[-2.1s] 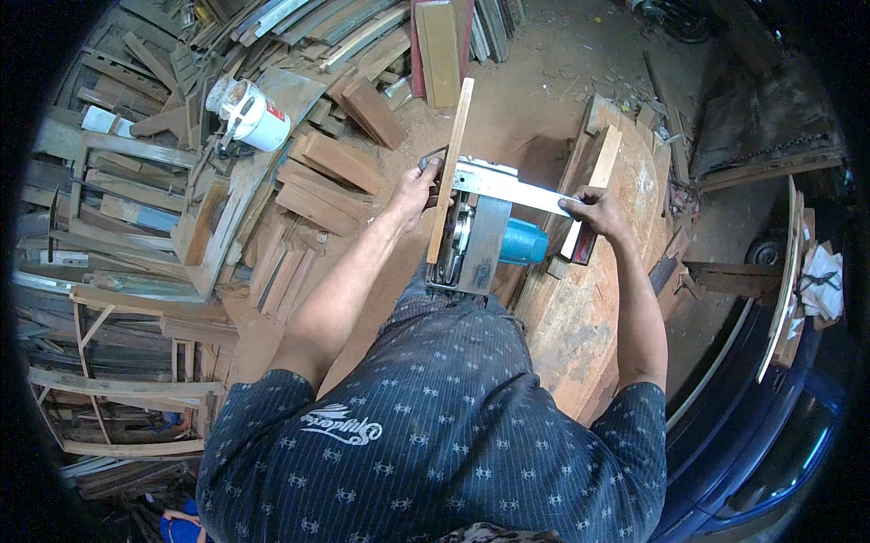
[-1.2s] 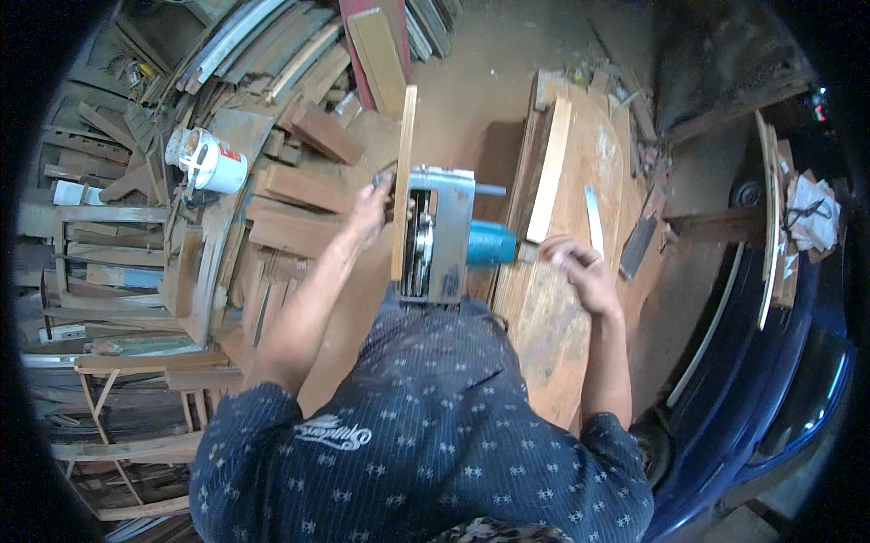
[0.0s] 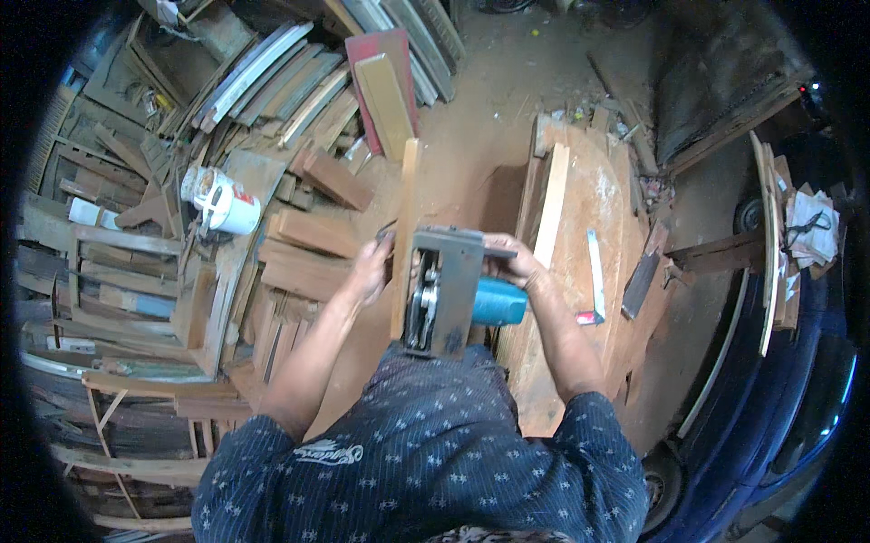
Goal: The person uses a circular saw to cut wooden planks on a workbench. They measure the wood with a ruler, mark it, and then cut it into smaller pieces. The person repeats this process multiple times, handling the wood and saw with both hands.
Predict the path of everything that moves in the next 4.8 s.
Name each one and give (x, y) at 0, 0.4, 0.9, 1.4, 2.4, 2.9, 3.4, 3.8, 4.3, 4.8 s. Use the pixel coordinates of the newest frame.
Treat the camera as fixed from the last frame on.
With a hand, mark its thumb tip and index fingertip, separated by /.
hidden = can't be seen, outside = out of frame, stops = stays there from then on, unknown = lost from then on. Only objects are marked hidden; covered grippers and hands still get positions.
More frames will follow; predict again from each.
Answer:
teal circular saw with wooden guide fence: (457, 292) (457, 296) (457, 305) (445, 317) (432, 319) (435, 315) (427, 338) (437, 404) (466, 338) (507, 355)
left hand: (390, 233)/(409, 242) (386, 232)/(406, 242) (388, 238)/(410, 243) (366, 250)/(391, 260) (369, 255)/(376, 261) (421, 359)/(426, 372) (424, 395)/(441, 375) (330, 407)/(402, 441) (403, 282)/(420, 300) (495, 301)/(482, 284)
right hand: (481, 242)/(461, 238) (476, 241)/(458, 240) (485, 264)/(460, 245) (471, 266)/(446, 257) (467, 276)/(444, 283) (477, 306)/(464, 293) (471, 349)/(463, 328) (418, 488)/(463, 450) (415, 387)/(436, 368) (477, 390)/(499, 377)

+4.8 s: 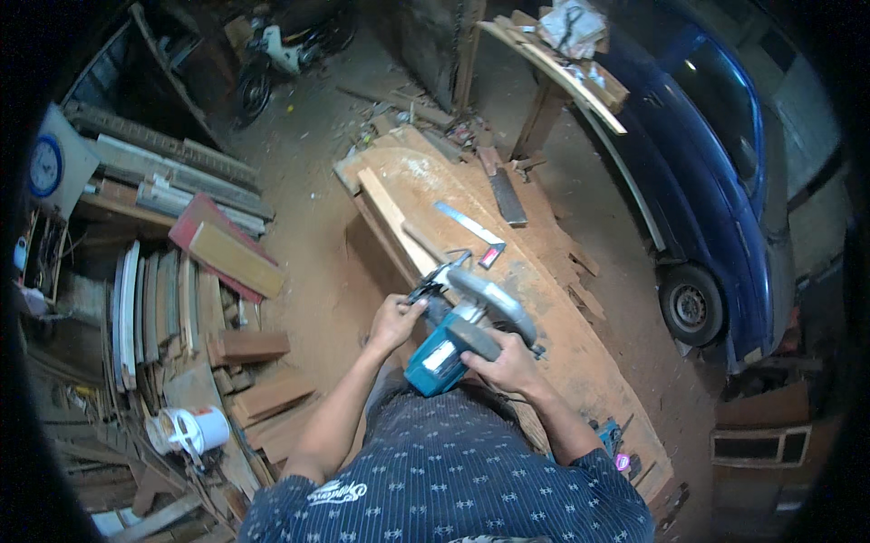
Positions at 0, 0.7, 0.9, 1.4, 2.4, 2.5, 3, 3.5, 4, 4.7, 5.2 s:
teal circular saw with wooden guide fence: (465, 323) (528, 352) (534, 370) (538, 371) (522, 318) (507, 305) (507, 295) (509, 291) (506, 298) (479, 294) (480, 292)
left hand: (423, 303)/(406, 303) (431, 277)/(440, 260) (430, 272)/(436, 267) (447, 264)/(453, 260) (474, 290)/(473, 305) (468, 281)/(466, 294) (479, 284)/(470, 287) (478, 282)/(463, 285) (478, 288)/(464, 281) (450, 282)/(431, 263) (453, 283)/(434, 260)
right hand: (465, 358)/(472, 338) (531, 374)/(541, 361) (541, 393)/(547, 384) (540, 395)/(551, 387) (527, 338)/(535, 326) (510, 326)/(518, 313) (497, 322)/(509, 309) (495, 311)/(507, 298) (502, 310)/(514, 305) (476, 306)/(485, 300) (480, 309)/(487, 302)

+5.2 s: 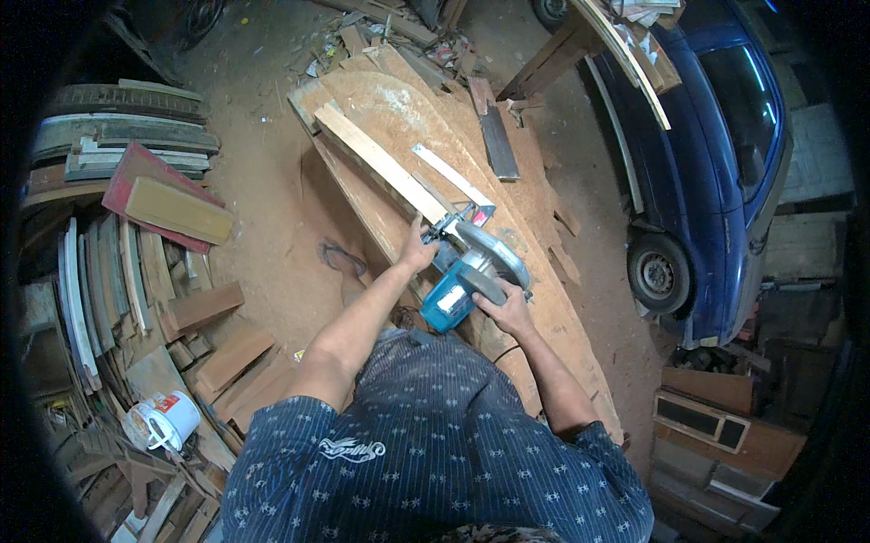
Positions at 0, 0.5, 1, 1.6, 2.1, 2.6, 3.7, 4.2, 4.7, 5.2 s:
teal circular saw with wooden guide fence: (472, 267) (470, 265) (466, 263) (509, 311) (485, 290) (468, 270) (456, 258) (444, 247) (442, 239) (442, 238)
left hand: (438, 246)/(416, 215) (437, 245)/(419, 215) (433, 242)/(418, 215) (482, 278)/(475, 259) (450, 260)/(421, 231) (433, 247)/(410, 217) (424, 234)/(417, 226) (410, 227)/(407, 221) (407, 220)/(403, 216) (407, 220)/(403, 216)
right hand: (476, 299)/(482, 287) (475, 294)/(481, 287) (471, 292)/(476, 280) (514, 350)/(521, 324) (492, 326)/(499, 304) (474, 297)/(481, 288) (460, 283)/(469, 273) (447, 275)/(455, 264) (443, 269)/(449, 258) (441, 269)/(448, 258)

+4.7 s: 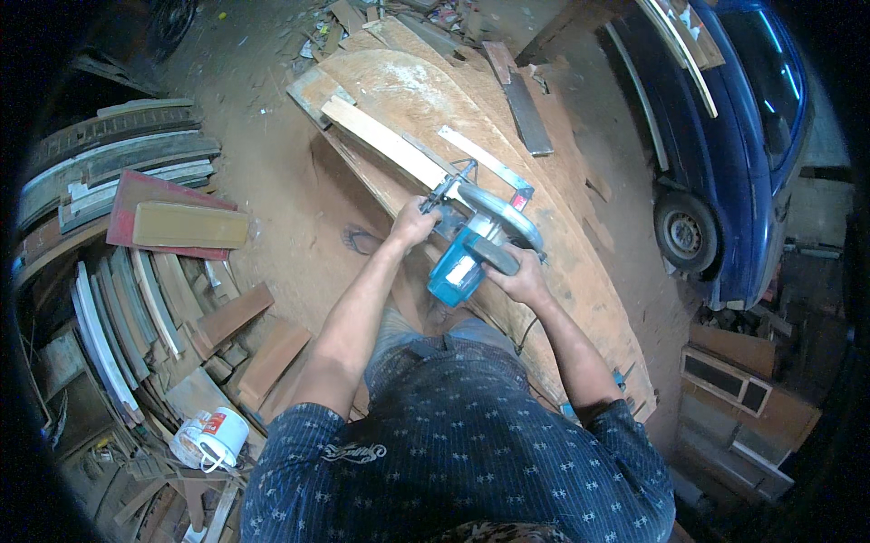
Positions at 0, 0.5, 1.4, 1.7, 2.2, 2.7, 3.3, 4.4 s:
teal circular saw with wooden guide fence: (480, 233) (480, 232) (454, 218) (442, 210) (427, 203) (408, 191) (414, 193) (397, 209)
steel try square with red handle: (492, 163) (492, 163) (492, 163) (492, 163) (492, 163) (492, 163) (492, 163) (536, 141)
left hand: (439, 214)/(433, 208) (438, 214)/(432, 207) (416, 201)/(410, 192) (406, 192)/(402, 185) (393, 184)/(389, 177) (372, 172)/(368, 158) (372, 166)/(367, 151) (360, 173)/(355, 157)
right hand: (486, 270)/(491, 255) (485, 271)/(490, 256) (457, 256)/(467, 240) (445, 247)/(455, 230) (426, 237)/(437, 221) (401, 223)/(414, 210) (411, 231)/(428, 211) (562, 160)/(564, 153)

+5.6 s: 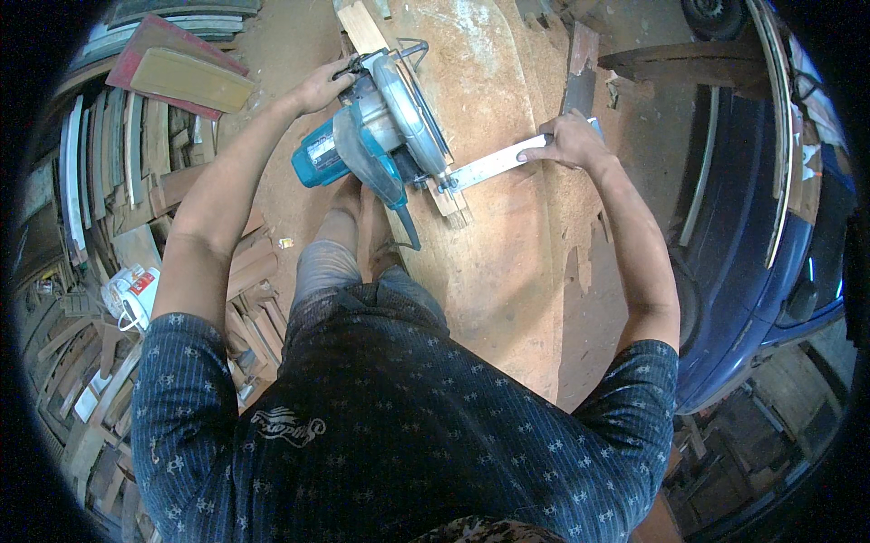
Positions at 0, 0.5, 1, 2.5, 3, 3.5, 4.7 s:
teal circular saw with wooden guide fence: (378, 133) (379, 128) (382, 127) (380, 113) (385, 116) (367, 93) (340, 42)
left hand: (353, 76)/(363, 58) (356, 76)/(364, 58) (361, 77)/(371, 60) (374, 82)/(377, 68) (374, 84)/(374, 77) (357, 67)/(360, 61) (337, 31)/(341, 26)
right hand: (523, 160)/(550, 146) (525, 163)/(551, 144) (535, 164)/(560, 148) (352, 145)/(385, 137) (357, 146)/(386, 143) (340, 124)/(366, 119) (304, 64)/(333, 59)

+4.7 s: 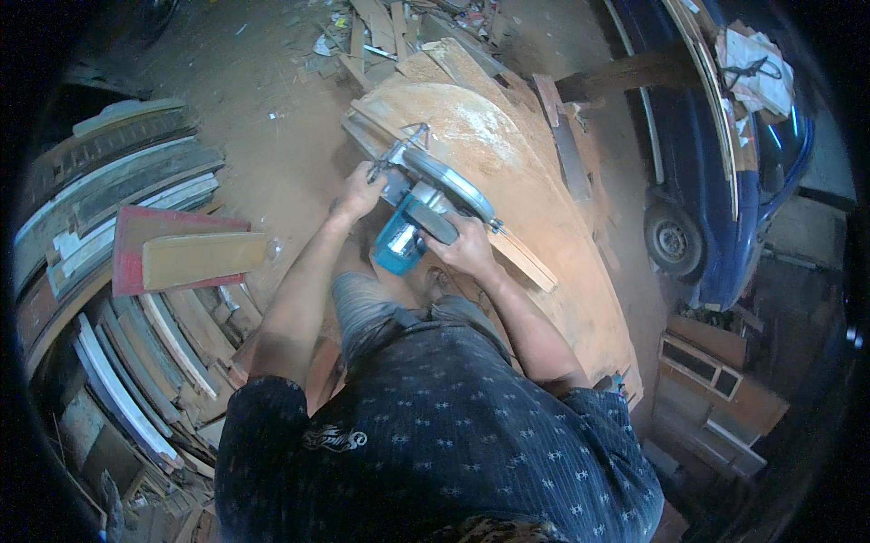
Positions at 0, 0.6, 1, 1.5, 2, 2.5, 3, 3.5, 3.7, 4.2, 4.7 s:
teal circular saw with wooden guide fence: (424, 201) (399, 183) (370, 161) (556, 285) (633, 348) (601, 348) stops
steel try square with red handle: hidden hidden hidden hidden hidden (605, 223) (605, 223) (582, 196) (579, 199) (596, 252) (557, 324)
pale wooden plank with tenon: (510, 247) (510, 247) (510, 247) (510, 247) (528, 255) (650, 375) (613, 337) (532, 316) (535, 320) (561, 350) (539, 360)
left hand: (381, 176)/(374, 168) (357, 162)/(354, 157) (331, 146)/(331, 144) (432, 218)/(420, 198) (523, 255)/(531, 239) (567, 314)/(579, 297) (535, 348)/(522, 331) (472, 386)/(487, 366) (473, 385)/(499, 366) (498, 367)/(492, 357) (471, 369)/(484, 357)
right hand: (423, 237)/(435, 221) (395, 219)/(410, 208) (362, 198)/(379, 186) (567, 299)/(567, 275) (614, 335)/(615, 322) (563, 356)/(565, 350) (552, 323)/(520, 322) (578, 224)/(580, 215) (581, 218)/(582, 209) (604, 264)/(599, 253) (570, 313)/(568, 298)

